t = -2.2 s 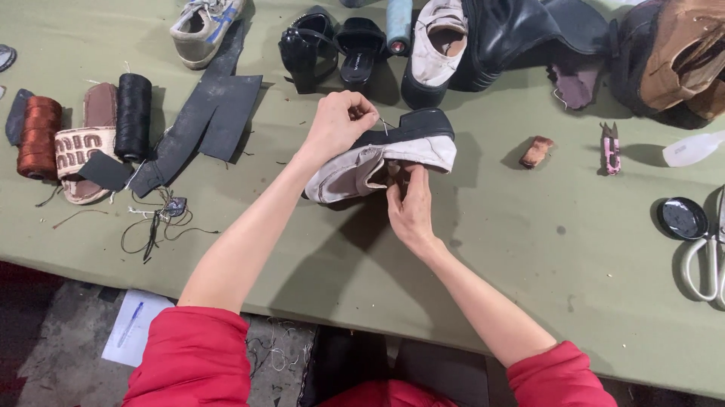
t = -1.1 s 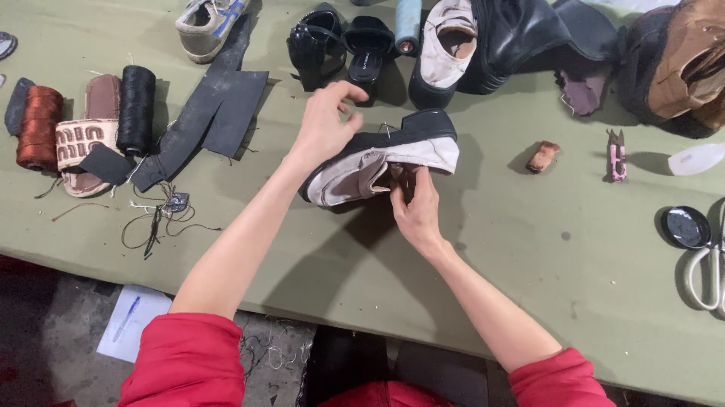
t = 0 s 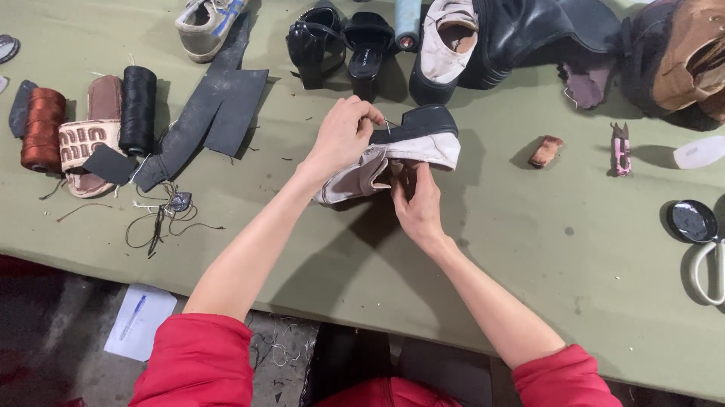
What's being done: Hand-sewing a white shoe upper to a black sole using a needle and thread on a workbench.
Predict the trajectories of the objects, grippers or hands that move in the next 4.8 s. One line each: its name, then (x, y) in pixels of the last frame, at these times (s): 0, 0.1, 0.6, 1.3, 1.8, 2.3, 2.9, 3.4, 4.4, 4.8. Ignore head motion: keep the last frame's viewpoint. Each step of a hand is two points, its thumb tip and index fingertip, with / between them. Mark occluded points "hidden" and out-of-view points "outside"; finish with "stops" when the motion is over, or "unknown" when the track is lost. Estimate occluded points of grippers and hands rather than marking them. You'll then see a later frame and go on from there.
white loafer with black sole: (387, 155) (388, 155) (385, 153) (383, 152) (382, 153) (383, 154) (382, 152) (356, 152) (371, 166) (371, 164)
wooden-handled awl: (409, 179) (409, 179) (406, 177) (401, 168) (402, 172) (404, 178) (407, 178) (415, 197) (409, 204) (486, 164)
dark sewing thread: (384, 121) (385, 122) hidden hidden hidden hidden hidden (379, 185) (379, 185) hidden
left hand: (365, 122)/(379, 126) (374, 132)/(381, 130) (383, 161)/(379, 127) (390, 142)/(372, 127) (384, 144)/(371, 127) (385, 145)/(370, 129) (382, 142)/(367, 127) (338, 140)/(328, 137) (351, 138)/(353, 149) (351, 146)/(357, 151)
right hand: (400, 181)/(404, 173) (400, 181)/(404, 173) (399, 184)/(406, 170) (401, 184)/(409, 162) (403, 189)/(413, 180) (402, 194)/(416, 195) (408, 192)/(419, 193) (413, 206)/(408, 216) (405, 218)/(407, 223) (477, 175)/(487, 180)

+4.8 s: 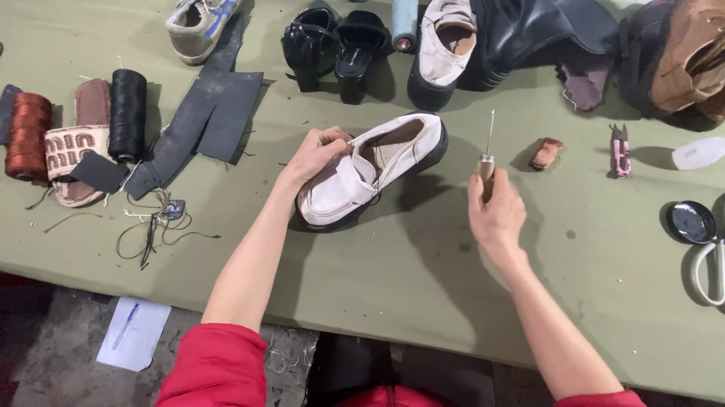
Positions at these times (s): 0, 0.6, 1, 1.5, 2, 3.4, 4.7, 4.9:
white loafer with black sole: (369, 168) (357, 175) stops
wooden-handled awl: (486, 167) (471, 174) stops
right hand: (477, 178)/(487, 184) (369, 151)/(367, 146) (361, 148)/(366, 147) (367, 145)/(374, 153) (367, 156)/(367, 143) (367, 149)/(374, 150) (371, 146)/(382, 149) (375, 155)/(383, 152)

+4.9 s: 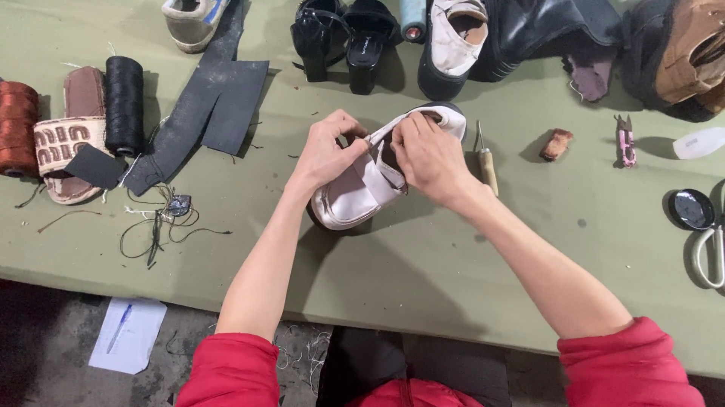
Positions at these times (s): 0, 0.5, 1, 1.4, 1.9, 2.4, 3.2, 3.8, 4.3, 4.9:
white loafer with black sole: (379, 168) (381, 168) (379, 168) (382, 163) (412, 138) (421, 141) (402, 139) (408, 140) (397, 147) (394, 147)
dark sewing thread: hidden (401, 166) hidden hidden hidden hidden (435, 114) (426, 101) (400, 96) (347, 90)
left hand: (362, 142)/(368, 138) (363, 143)/(367, 138) (360, 141)/(368, 138) (364, 140)/(368, 132) (399, 152)/(393, 129) (407, 133)/(415, 113) (437, 98)/(427, 102) (431, 88)/(421, 92) (399, 78)/(378, 77) (249, 50)/(233, 74)
right hand: (396, 146)/(405, 143) (410, 131)/(405, 135) (390, 154)/(392, 138) (392, 140)/(400, 143) (422, 155)/(427, 159) (423, 157)/(424, 158) (426, 156)/(426, 159) (434, 154)/(435, 129) (401, 111)/(403, 103) (408, 110)/(407, 104)

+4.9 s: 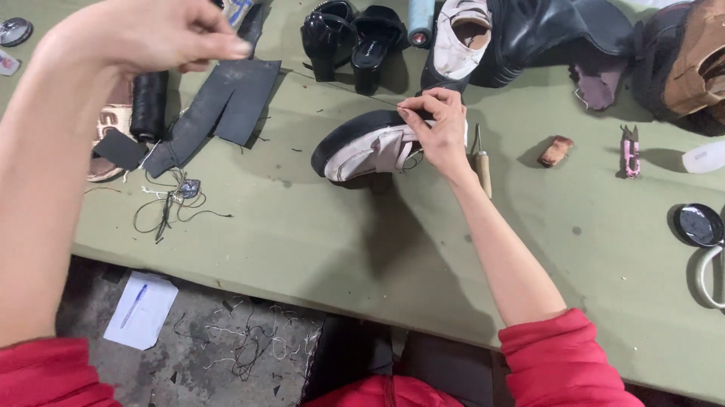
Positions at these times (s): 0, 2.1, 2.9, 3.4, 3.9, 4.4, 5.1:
dark sewing thread: (340, 87) (394, 67) (372, 106) (394, 103) (398, 98) (353, 103) (382, 107)
left hand: (246, 46)/(234, 67) (395, 70)/(399, 67) (207, 89)/(206, 87) (372, 100)/(379, 107) (389, 104)/(389, 100) (305, 108)/(302, 112) (306, 124)/(308, 119)

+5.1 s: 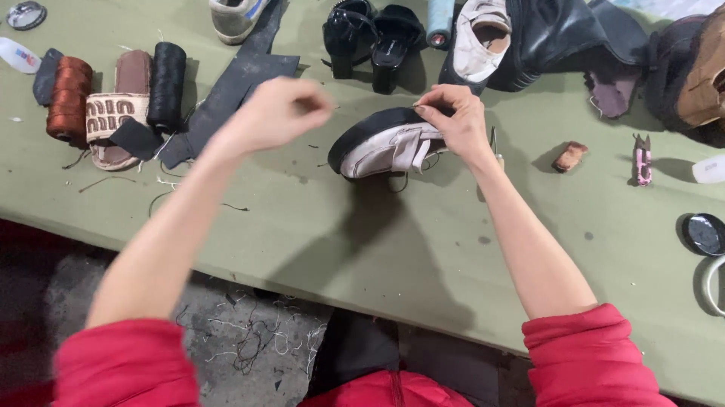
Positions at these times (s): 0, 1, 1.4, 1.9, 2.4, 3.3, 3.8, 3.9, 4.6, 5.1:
white loafer with black sole: (397, 141) (420, 135) (423, 136) (424, 137) (430, 132) (421, 126) (401, 140) (399, 141) (403, 144) (406, 147)
wooden-handled awl: (498, 161) (498, 161) (498, 161) (498, 161) (512, 168) (489, 180) (469, 162) (460, 162) (427, 160) (476, 165)
dark sewing thread: (402, 107) (434, 163) (435, 169) (436, 169) (417, 182) stops
left hand: (328, 120)/(331, 116) (404, 117)/(419, 116) (407, 122)/(423, 120) (409, 123)/(421, 124) (432, 140)/(423, 118) (403, 127)/(414, 110) (380, 117)/(391, 106) (378, 116)/(389, 107) (398, 127)/(395, 115) (392, 124)/(399, 115)
right hand: (420, 110)/(421, 105) (495, 137)/(475, 127) (454, 180)/(437, 178) (453, 176)/(441, 169) (488, 185)/(513, 174) (471, 190)/(460, 185) (453, 177)/(452, 166) (445, 172)/(446, 156) (405, 180)/(410, 158) (456, 181)/(457, 160)

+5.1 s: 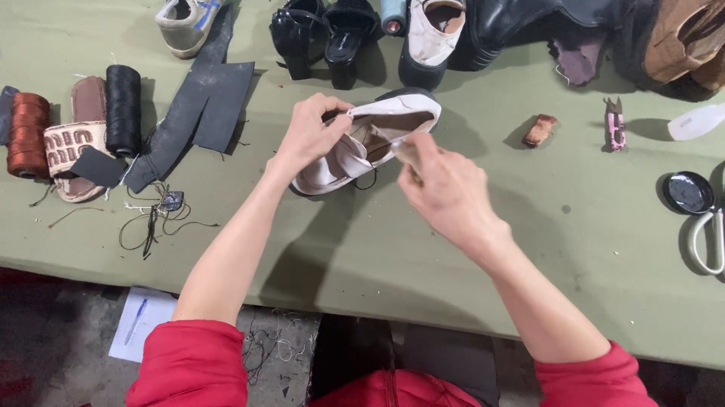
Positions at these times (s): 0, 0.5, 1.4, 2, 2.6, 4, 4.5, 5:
wooden-handled awl: (406, 155) (414, 175) (407, 174) (405, 170) (404, 171) (405, 169) (407, 172) (412, 174)
left hand: (346, 119)/(353, 109) (357, 151)/(362, 129) (355, 150)/(362, 124) (361, 146)/(357, 119) (364, 149)/(360, 113) (362, 141)/(354, 114) (359, 147)/(358, 122) (359, 153)/(362, 130)
right hand: (412, 170)/(412, 148) (423, 192)/(416, 165) (415, 189)/(409, 165) (410, 185)/(407, 161) (410, 188)/(406, 164) (410, 184)/(406, 161) (411, 186)/(408, 164) (416, 190)/(415, 167)

